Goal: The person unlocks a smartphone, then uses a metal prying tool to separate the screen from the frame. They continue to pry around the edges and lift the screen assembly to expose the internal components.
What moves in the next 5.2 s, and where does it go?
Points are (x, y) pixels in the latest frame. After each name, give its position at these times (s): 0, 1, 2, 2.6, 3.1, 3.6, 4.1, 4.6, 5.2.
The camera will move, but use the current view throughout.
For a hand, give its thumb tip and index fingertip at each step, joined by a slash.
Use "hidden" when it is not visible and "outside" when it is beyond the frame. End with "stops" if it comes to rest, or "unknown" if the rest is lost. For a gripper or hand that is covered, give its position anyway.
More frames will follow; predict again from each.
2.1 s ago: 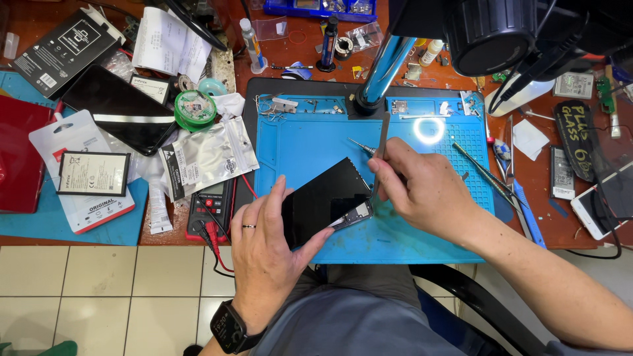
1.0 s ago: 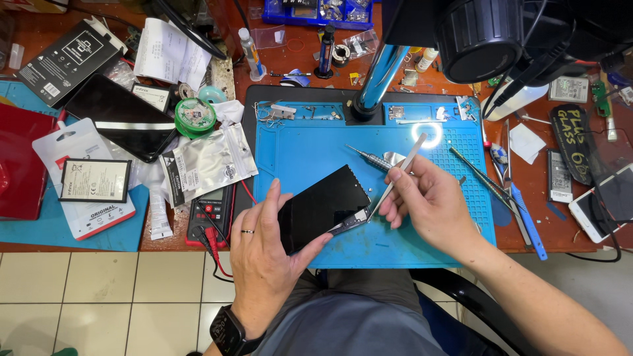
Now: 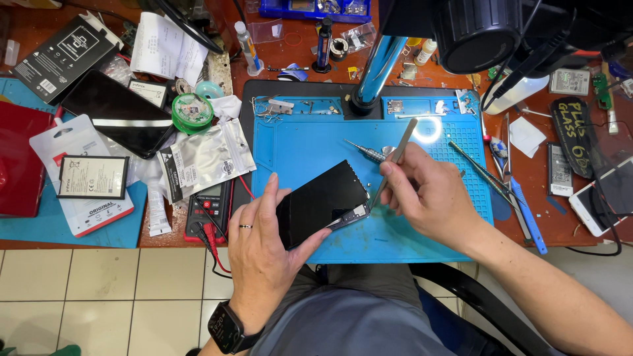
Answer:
black smartphone: (322, 204) (321, 204) (320, 206) (318, 213) (329, 205) (319, 209) (303, 214) (307, 215) (324, 205)
silver metal tweezers: (394, 163) (389, 164) (363, 255) (439, 236) (439, 223) (367, 222) (366, 210) (363, 240) (393, 214)
left hand: (328, 226)/(271, 180) (328, 226)/(268, 180) (328, 226)/(265, 182) (317, 235)/(298, 193) (343, 237)/(329, 180) (315, 232)/(288, 186) (271, 255)/(241, 213) (283, 275)/(269, 226) (322, 241)/(313, 170)
right hand: (386, 169)/(383, 174) (384, 160)/(378, 174) (376, 225)/(367, 214) (431, 219)/(439, 233) (422, 211)/(436, 218) (361, 227)/(359, 187) (365, 221)/(348, 174) (366, 235)/(348, 207) (426, 207)/(436, 158)

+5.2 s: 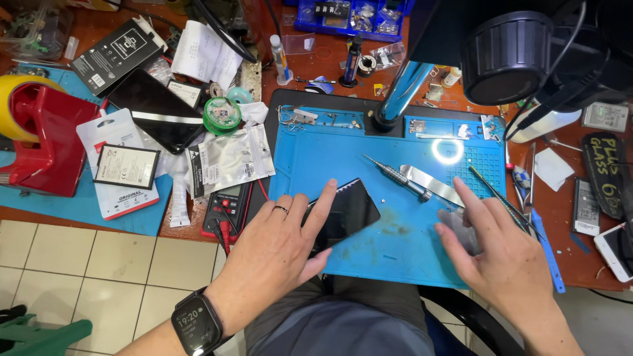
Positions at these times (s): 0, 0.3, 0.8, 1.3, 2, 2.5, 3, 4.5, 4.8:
black smartphone: (339, 216) (338, 196) (339, 200) (324, 200) (327, 212) (333, 218) (337, 218) (330, 223) (337, 233)
silver metal tweezers: (405, 232) (423, 222) (452, 205) (458, 224) stops
left hand: (333, 251)/(332, 181) (352, 222)/(318, 150) (359, 214)/(330, 140) (328, 209)/(313, 145) (305, 194)/(350, 214) (309, 205)/(350, 208) (305, 202)/(365, 225) (292, 206)/(355, 223) (292, 223)/(355, 215)
right hand: (441, 229)/(456, 181) (466, 215)/(492, 168) (446, 214)/(457, 186) (372, 223)/(377, 189) (358, 217)/(354, 190) (336, 243)/(349, 218) (362, 216)/(361, 196) (351, 265)/(368, 233) (361, 257)/(374, 224)

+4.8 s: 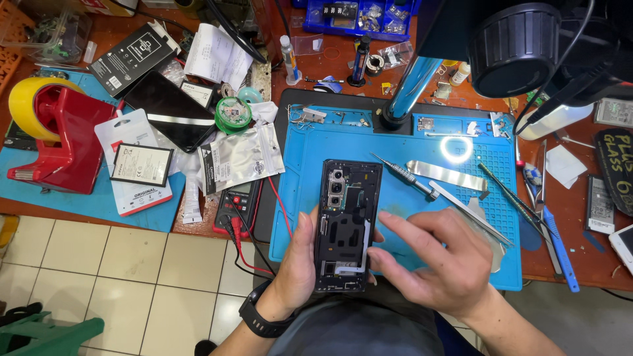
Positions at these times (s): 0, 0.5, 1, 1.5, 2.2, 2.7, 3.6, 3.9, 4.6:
black smartphone: (347, 225) (351, 222) (359, 224) (355, 218) (355, 227) (359, 234) (368, 250) (361, 259) (303, 229)
left hand: (304, 215)/(365, 209) (305, 203)/(368, 211) (319, 197)/(382, 206) (362, 212)/(372, 200) (365, 212)/(369, 211) (351, 222)/(372, 210) (368, 242)/(376, 212) (362, 247)/(372, 219) (310, 217)/(313, 201)
right hand: (372, 249)/(384, 216) (360, 263)/(369, 238) (409, 202)/(411, 198) (415, 220)/(416, 218) (410, 257)/(410, 245) (417, 251)/(417, 242) (373, 219)/(381, 191) (370, 228)/(375, 201) (432, 201)/(444, 188)

